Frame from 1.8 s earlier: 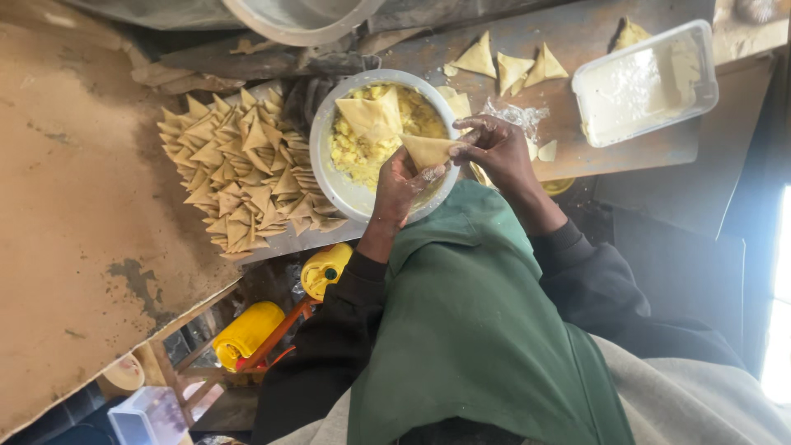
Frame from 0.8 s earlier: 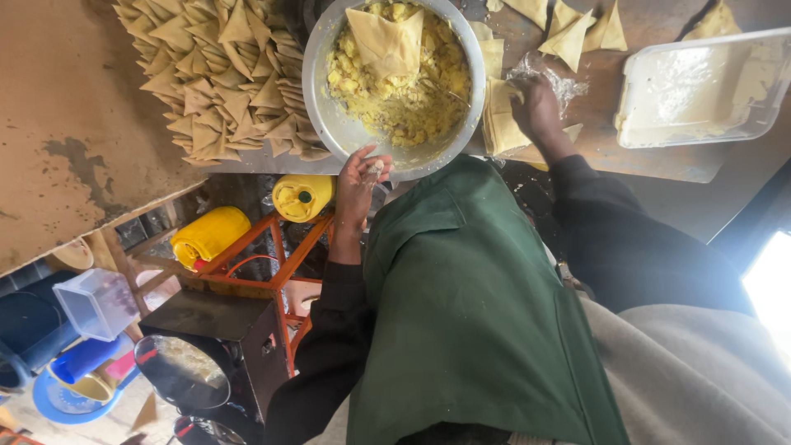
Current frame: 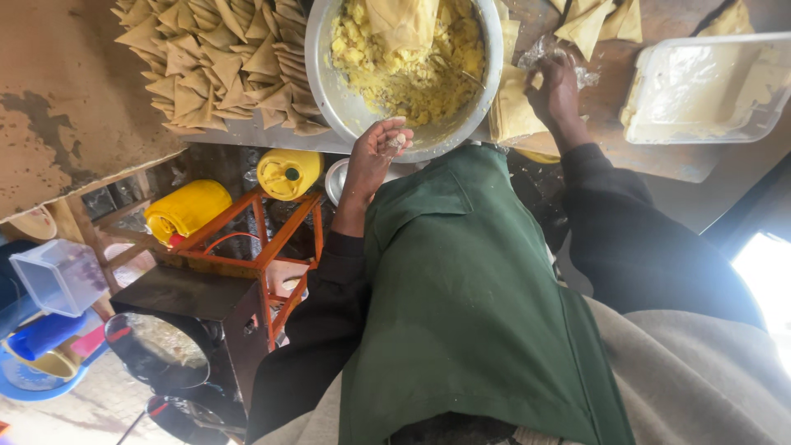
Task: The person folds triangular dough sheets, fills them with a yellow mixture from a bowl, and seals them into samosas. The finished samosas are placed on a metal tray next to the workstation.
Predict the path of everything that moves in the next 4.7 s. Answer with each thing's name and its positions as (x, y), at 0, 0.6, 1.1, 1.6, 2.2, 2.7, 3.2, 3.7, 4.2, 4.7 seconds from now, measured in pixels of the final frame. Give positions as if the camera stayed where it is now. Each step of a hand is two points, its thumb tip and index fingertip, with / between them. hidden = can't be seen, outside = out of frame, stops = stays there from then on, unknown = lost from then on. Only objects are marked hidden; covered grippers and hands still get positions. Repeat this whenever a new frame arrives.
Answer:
triangular samosa pastry: hidden hidden (362, 45) (372, 100) (383, 106) (324, 148) (307, 133) (322, 122) (379, 80) (314, 127)
metal spoon: (467, 74) (467, 74) (467, 74) (467, 74) (467, 74) (454, 83) (441, 91) (444, 92) (448, 94) (439, 110)
left hand: (399, 143)/(403, 121) (402, 144)/(405, 125) (371, 145)/(370, 129) (336, 76)/(359, 56) (374, 129)/(369, 100) (342, 153)/(318, 133) (337, 130)/(308, 119) (353, 126)/(324, 115) (400, 98)/(374, 65) (341, 136)/(319, 119)
right hand: (531, 84)/(533, 73) (516, 103)/(512, 96) (373, 31)/(377, 9) (384, 85)/(383, 67) (383, 113)/(390, 96) (403, 96)/(399, 81) (476, 94)/(475, 92) (499, 107)/(500, 107) (492, 105)/(466, 88) (463, 108)/(444, 101)

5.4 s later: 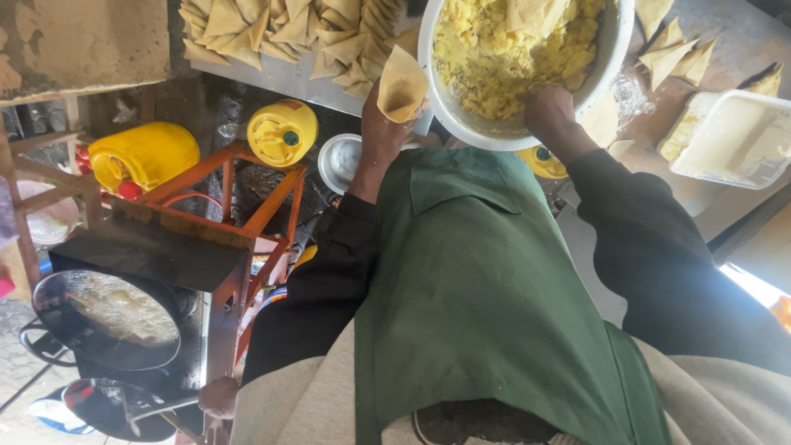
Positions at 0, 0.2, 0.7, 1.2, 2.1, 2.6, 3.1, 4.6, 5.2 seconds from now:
triangular samosa pastry: (402, 87) (404, 88) (544, 82) (530, 75) (504, 51) (555, 46) (538, 36) (566, 66) (550, 95)
metal spoon: (519, 101) (519, 112) (603, 105) (604, 143) (556, 108) hidden hidden hidden hidden
left hand: (428, 104)/(408, 79) (429, 108)/(412, 80) (552, 114)/(549, 71) (531, 102)/(536, 62) (515, 84)/(513, 45) (567, 68)/(574, 15) (546, 68)/outside (579, 80)/(585, 34) (557, 103)/(552, 75)
right hand: (534, 108)/(516, 100) (545, 116)/(534, 113) (620, 138)/(617, 109) (607, 166)/(605, 146) (574, 88)/(572, 90) (562, 91)/(572, 62) (531, 56)/(544, 25) (585, 93)/(581, 84) (746, 140)/(774, 126)

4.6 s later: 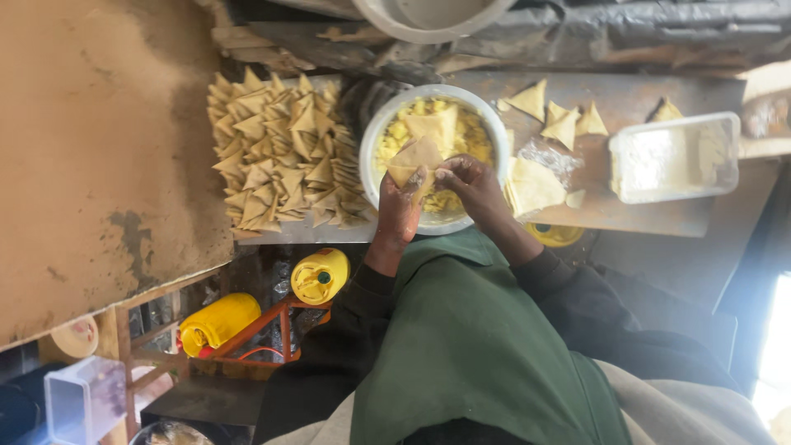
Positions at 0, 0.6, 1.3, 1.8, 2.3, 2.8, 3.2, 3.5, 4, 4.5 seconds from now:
triangular samosa pastry: (415, 166) (501, 145) (523, 145) (425, 195) (352, 215) (368, 214) (376, 213) (369, 217) (374, 227) (365, 227)
left hand: (421, 171)/(416, 145) (446, 187)/(437, 171) (473, 170)/(477, 155) (429, 180)/(438, 165) (403, 180)/(407, 164) (417, 183)/(421, 172) (412, 185)/(414, 165) (398, 175)/(401, 155) (441, 185)/(438, 146) (410, 167)/(419, 147)
right hand: (440, 175)/(438, 171) (654, 151)/(671, 133) (533, 199)/(511, 165) (472, 208)/(449, 171) (450, 178)/(424, 143) (430, 202)/(405, 159) (437, 190)/(408, 154) (444, 189)/(422, 149) (422, 176)/(416, 148) (428, 184)/(422, 141)

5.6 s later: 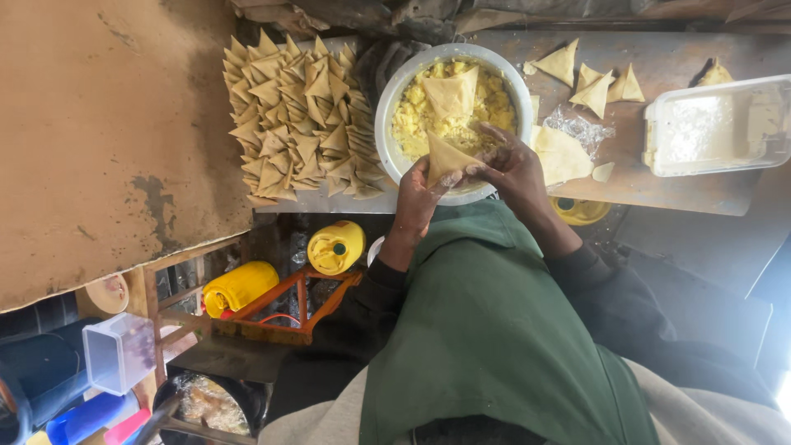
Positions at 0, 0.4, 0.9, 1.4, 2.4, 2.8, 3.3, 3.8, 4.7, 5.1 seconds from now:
triangular samosa pastry: (449, 159) (489, 177) (550, 101) (571, 95) stops
triangular samosa pastry: (450, 94) (450, 94) (450, 94) (412, 98) (418, 151) (467, 134) (422, 197) (376, 181) (308, 204) (325, 200)
metal spoon: hidden hidden hidden hidden hidden hidden hidden (494, 157) (489, 175) (477, 168)
left hand: (457, 173)/(453, 155) (496, 195)/(483, 154) (431, 186)/(414, 162) (413, 198)/(409, 179) (416, 134)/(427, 113) (454, 151)/(460, 131) (443, 205)/(442, 198) (425, 184)/(411, 172) (378, 193)/(356, 186) (388, 190)/(368, 179)
right hand: (473, 169)/(484, 126) (506, 191)/(515, 140) (557, 90)/(571, 66) (435, 103)/(439, 80) (473, 125)/(478, 119) (467, 156)/(472, 145) (434, 210)/(426, 192) (501, 157)/(512, 157) (496, 169)/(501, 173) (489, 172)/(495, 174)

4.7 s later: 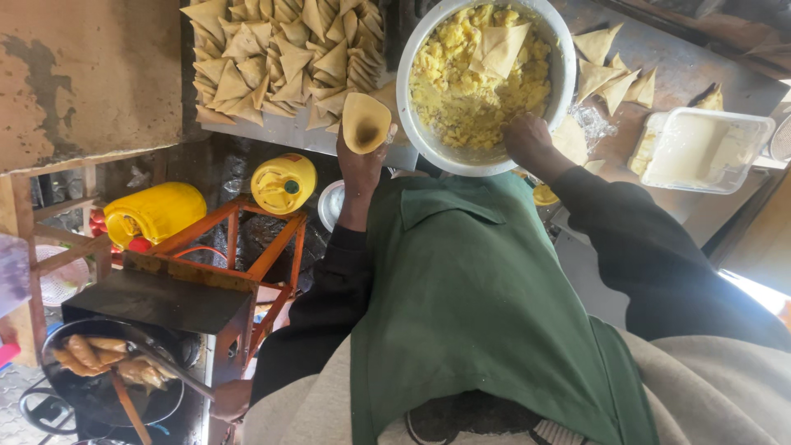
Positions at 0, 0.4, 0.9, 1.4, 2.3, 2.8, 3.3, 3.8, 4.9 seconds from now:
triangular samosa pastry: (366, 122) (388, 119) (454, 119) (491, 98) (473, 94) (487, 94) (464, 86) (454, 85) (484, 38)
metal spoon: (497, 136) (497, 126) (497, 108) (522, 129) (510, 125) (516, 121) (516, 118) (534, 77) hidden
left hand: (396, 127)/(371, 113) (409, 127)/(388, 107) (455, 141)/(445, 113) (493, 113)/(487, 83) (473, 112)/(465, 79) (494, 116)/(485, 84) (466, 104)/(461, 70) (461, 99)/(461, 74) (487, 67)/(476, 20)
right hand: (507, 132)/(509, 137) (495, 133)/(498, 136) (529, 138)/(514, 111) (544, 161)/(533, 138) (540, 146)/(527, 128) (540, 144)/(531, 126) (538, 148)/(531, 129) (551, 101)/(541, 95) (474, 58)/(464, 31)

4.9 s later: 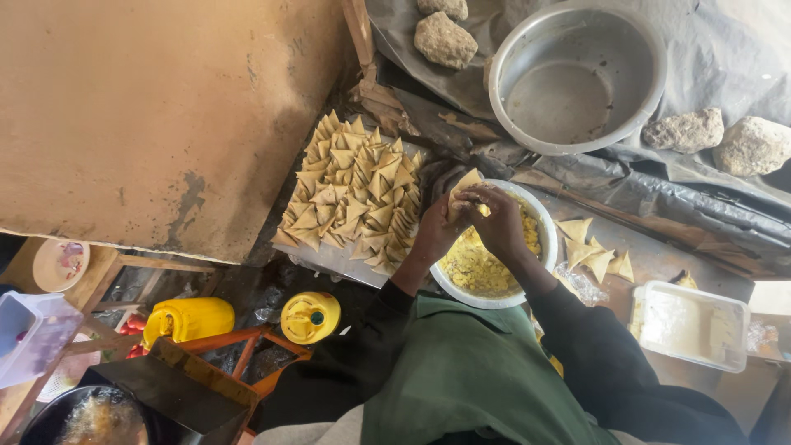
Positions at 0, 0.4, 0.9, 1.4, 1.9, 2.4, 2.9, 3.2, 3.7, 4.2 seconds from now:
triangular samosa pastry: (467, 189) (469, 192) (480, 206) (492, 238) (501, 256) (511, 260) (489, 255) (477, 245) (473, 239) (478, 236)
left hand: (475, 217)/(469, 192) (477, 210)/(477, 191) (477, 208)/(484, 200) (500, 242)/(501, 230) (504, 257)/(504, 244) (512, 264)/(515, 251) (487, 253)/(495, 243) (473, 246)/(482, 236) stops
right hand: (466, 208)/(460, 193) (471, 194)/(475, 176) (500, 220)/(505, 204) (509, 252)/(508, 250) (674, 311)/(685, 301) (657, 319)/(653, 303) (533, 293)/(522, 259) (510, 280)/(498, 250) (501, 259)/(487, 224) (499, 281)/(484, 243)

